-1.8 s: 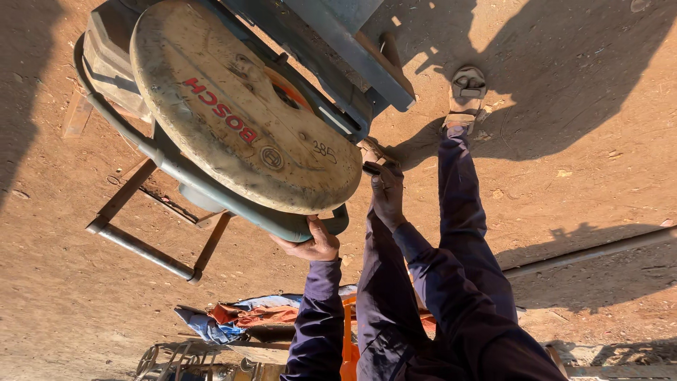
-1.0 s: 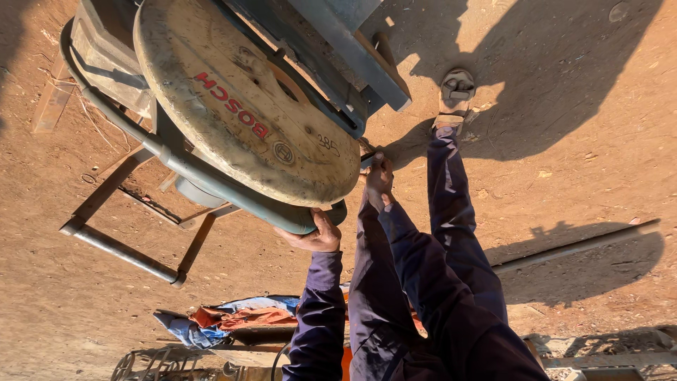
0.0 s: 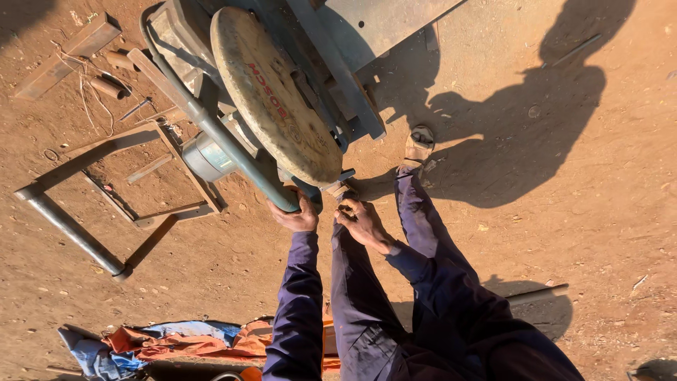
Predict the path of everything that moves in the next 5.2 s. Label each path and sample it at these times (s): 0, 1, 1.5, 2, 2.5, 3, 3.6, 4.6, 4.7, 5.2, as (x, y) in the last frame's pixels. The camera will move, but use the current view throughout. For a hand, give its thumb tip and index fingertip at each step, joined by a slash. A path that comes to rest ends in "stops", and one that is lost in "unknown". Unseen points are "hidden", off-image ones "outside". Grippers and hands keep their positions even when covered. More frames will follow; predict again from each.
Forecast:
Bosch chop saw with yellowed blade guard: (259, 104) (147, 121) (172, 116) (194, 112) (107, 58) (102, 44) (110, 61) (119, 65) stops
metal vise screw with T-handle: (345, 176) (333, 179) (329, 179) (326, 178) (329, 172) (336, 176) (334, 180) (332, 179) (333, 181) (328, 173)
left hand: (299, 180)/(268, 177) (4, 128)/outside unknown
right hand: (333, 209)/(337, 209) (312, 181)/(340, 166) (311, 183)/(333, 179) (305, 185)/(302, 190) (352, 205)/(342, 202) (326, 174)/(338, 177) (334, 173)/(352, 145) (336, 172)/(349, 161) (331, 180)/(344, 171) (307, 168)/(331, 169)

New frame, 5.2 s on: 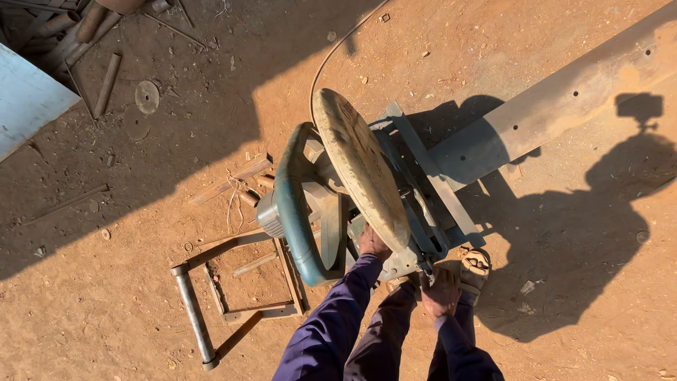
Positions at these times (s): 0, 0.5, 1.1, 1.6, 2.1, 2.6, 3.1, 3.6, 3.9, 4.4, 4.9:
metal vise screw with T-handle: (429, 274) (432, 269) (436, 282) (434, 271) (434, 275) (432, 278) (439, 286) (437, 285) stops
left hand: (400, 233)/(388, 203) (394, 240)/(382, 215) (393, 231)/(378, 208) (397, 224)/(381, 202) (392, 226)/(376, 206) (403, 210)/(384, 191) (403, 202)/(381, 185) (406, 229)/(382, 222) (433, 266)/(422, 270) (439, 273)/(429, 271) (431, 268)/(427, 263)
right hand: (413, 265)/(433, 270) (414, 252)/(436, 243) (437, 271)/(445, 261) (425, 261)/(440, 264) (431, 265)/(432, 257) (435, 275)/(433, 270) (423, 275)/(429, 270) (427, 275)/(433, 265) (426, 276)/(432, 256) (424, 279)/(434, 264) (421, 281)/(435, 269)

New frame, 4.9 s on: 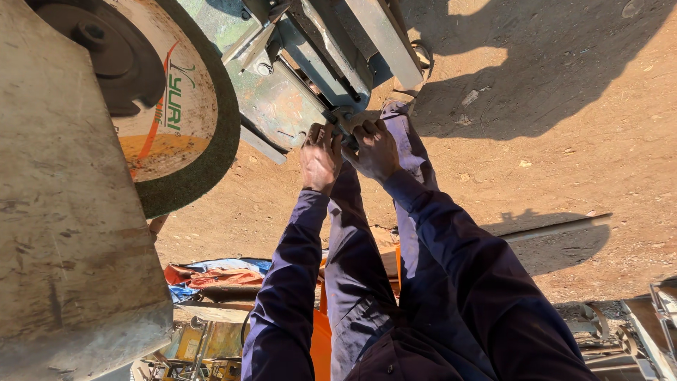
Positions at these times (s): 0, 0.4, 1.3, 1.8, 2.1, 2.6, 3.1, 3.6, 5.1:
left hand: (341, 123)/(336, 116) (353, 135)/(332, 113) (353, 142)/(347, 124) (324, 147)/(319, 143) (331, 166)/(306, 152) (339, 173)/(316, 163) (311, 177)/(300, 163) (275, 183)/(267, 172) (227, 174)/(223, 166)
right hand: (332, 141)/(348, 122) (336, 140)/(348, 123) (336, 142)/(346, 124) (340, 191)/(349, 188) (370, 143)/(377, 136) (343, 170)/(348, 165) (322, 205)/(329, 206) (325, 198)/(328, 197) (363, 159)/(356, 159)

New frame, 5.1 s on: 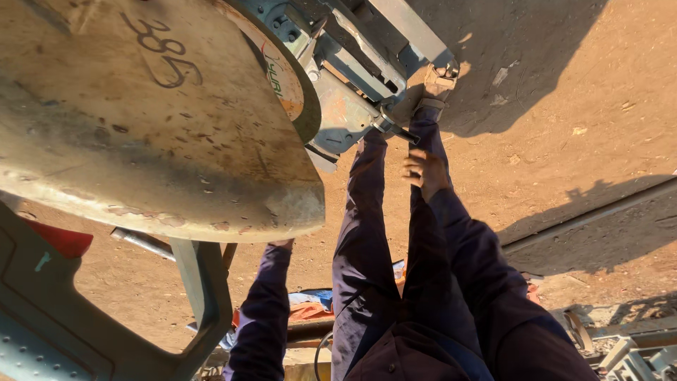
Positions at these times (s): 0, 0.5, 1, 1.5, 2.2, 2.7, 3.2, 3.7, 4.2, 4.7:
Bosch chop saw with yellowed blade guard: (116, 85) (81, 75) (78, 72) (23, 110) (16, 120) (19, 126) (12, 127) (13, 130) (30, 94) (121, 38)
metal vise screw with T-handle: (403, 133) (398, 137) (382, 124) (388, 141) (397, 136) (381, 129) (390, 142) (393, 142) (390, 141) (403, 137)
left hand: (292, 184)/(286, 178) outside outside outside outside outside outside outside outside (386, 116)/(371, 123)
right hand: (409, 150)/(402, 153) (398, 122)/(399, 118) (368, 132)/(378, 112) (383, 137)/(384, 131) (383, 134)/(386, 122) (359, 128)/(385, 111) (387, 124)/(388, 133) (401, 149)/(396, 135) (388, 125)/(383, 130) (397, 120)/(392, 122)

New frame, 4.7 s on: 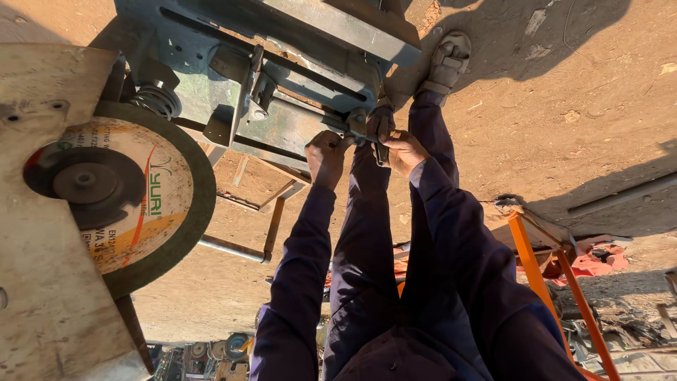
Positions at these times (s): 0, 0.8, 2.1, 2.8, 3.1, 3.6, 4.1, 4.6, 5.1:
left hand: (358, 128)/(343, 138) (351, 133)/(342, 137) (352, 132)/(342, 136) (351, 134)/(342, 137) (350, 134)/(342, 137) (351, 134)/(342, 137) (345, 129)/(334, 121) (314, 103)/(318, 107) (337, 140)/(330, 136)
right hand: (373, 129)/(370, 129) (385, 124)/(369, 139) (387, 123)/(367, 147) (381, 132)/(370, 141) (375, 121)/(362, 137) (381, 135)/(374, 130) (368, 139)/(379, 131) (366, 147)/(371, 136) (374, 136)/(376, 129)

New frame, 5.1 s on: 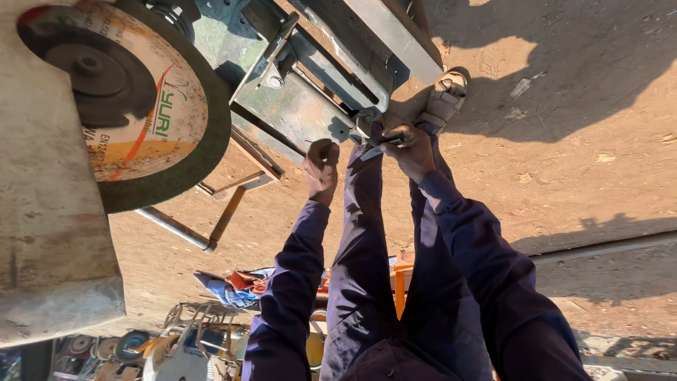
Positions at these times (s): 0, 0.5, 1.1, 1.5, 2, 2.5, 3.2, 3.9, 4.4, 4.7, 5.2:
metal vise screw with T-handle: (381, 146) (384, 141) (377, 142) (380, 142) (379, 145) (380, 143) (391, 146) (410, 162) (409, 165) (409, 165) (410, 147)
left hand: (340, 134)/(332, 129) (370, 125)/(335, 105) (355, 129)/(344, 127) (377, 132)/(362, 123) (370, 131)/(373, 129) (374, 129)/(376, 131) (393, 152)/(382, 139) (368, 168)/(354, 151) (293, 82)/(290, 81) (264, 102)/(269, 106) (385, 151)/(407, 148)
right hand: (373, 142)/(377, 136) (378, 136)/(387, 115) (387, 147)/(381, 118) (382, 150)/(384, 116) (386, 155)/(387, 116) (391, 146)/(389, 120) (398, 143)/(397, 139) (430, 160)/(428, 136) (439, 165)/(442, 146) (449, 158)/(450, 142) (396, 141)/(388, 140)

